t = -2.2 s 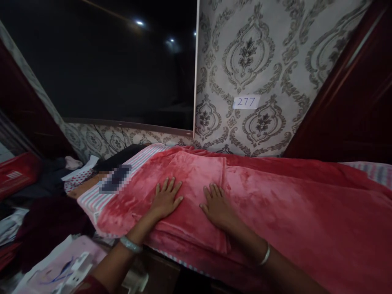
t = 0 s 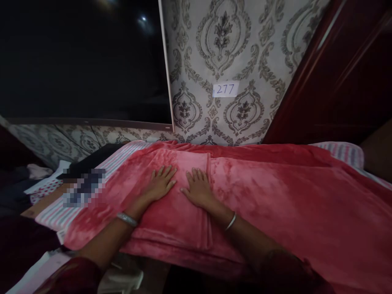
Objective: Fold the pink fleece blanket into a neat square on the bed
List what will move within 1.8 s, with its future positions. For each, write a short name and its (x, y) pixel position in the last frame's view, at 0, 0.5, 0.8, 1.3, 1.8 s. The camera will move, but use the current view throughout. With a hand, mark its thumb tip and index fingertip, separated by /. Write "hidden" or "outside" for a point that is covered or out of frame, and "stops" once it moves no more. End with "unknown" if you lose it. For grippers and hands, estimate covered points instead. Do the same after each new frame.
left hand: (175, 180)/(176, 168) (172, 184)/(172, 171) (163, 198)/(164, 182) stops
right hand: (180, 188)/(187, 172) (193, 195)/(200, 180) (174, 224)/(179, 199) (196, 229)/(198, 206) (199, 229)/(197, 211)

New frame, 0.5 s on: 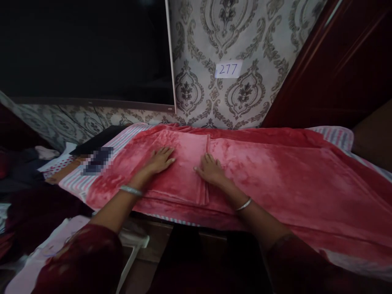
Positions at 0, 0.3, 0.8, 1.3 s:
left hand: (174, 158)/(173, 149) (166, 170)/(166, 158) stops
right hand: (193, 168)/(199, 156) (176, 188)/(180, 171) (194, 192)/(196, 176) (197, 192)/(196, 179)

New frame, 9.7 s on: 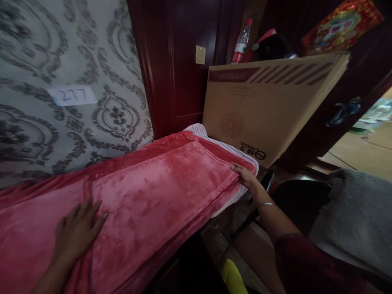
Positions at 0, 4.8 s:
pink fleece blanket: (119, 208) (96, 238)
left hand: (101, 212)/(101, 203) (114, 255)/(108, 215)
right hand: (229, 169)/(228, 164) (197, 219)/(186, 203)

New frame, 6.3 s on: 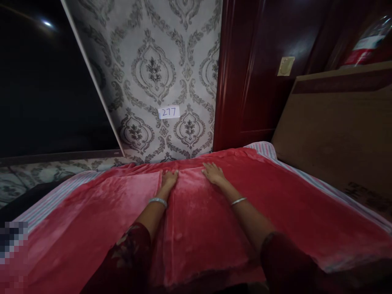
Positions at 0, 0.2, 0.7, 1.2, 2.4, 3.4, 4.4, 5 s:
pink fleece blanket: (160, 216) (161, 216) (159, 220) (159, 219) (160, 219) (155, 225) (160, 227) (158, 223)
right hand: (202, 171)/(202, 165) (200, 174)/(201, 169) (201, 175)/(203, 170) (201, 175)/(203, 170) (205, 175)/(207, 168) (211, 204)/(210, 191) (189, 199)/(185, 187) (138, 188)/(134, 182)

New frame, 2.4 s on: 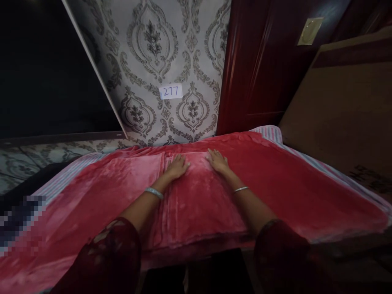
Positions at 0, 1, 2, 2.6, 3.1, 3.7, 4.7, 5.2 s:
pink fleece blanket: (163, 196) (158, 200) (162, 203) (159, 200) (151, 199) (142, 198) (155, 199) (168, 205)
left hand: (191, 165)/(187, 158) (198, 233)/(196, 206) (51, 283)/(55, 245) (51, 276)/(55, 245) (51, 285)/(52, 250) (37, 280)/(44, 260) (66, 248)/(69, 223) (140, 245)/(137, 232)
right hand: (206, 157)/(208, 151) (211, 184)/(210, 172) (190, 179)/(187, 168) (141, 168)/(137, 164) (124, 166)/(124, 167) (112, 164)/(117, 165) (147, 164)/(148, 165) (154, 161)/(155, 162)

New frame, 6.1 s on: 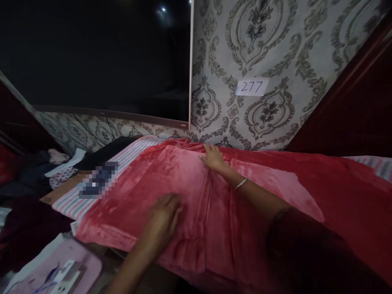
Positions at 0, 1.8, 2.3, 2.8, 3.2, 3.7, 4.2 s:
left hand: (180, 209)/(183, 204) (176, 210)/(175, 192) (135, 203)/(128, 191) unknown
right hand: (200, 157)/(203, 147) (193, 229)/(191, 204) (248, 241)/(241, 215) (249, 243)/(241, 218) stops

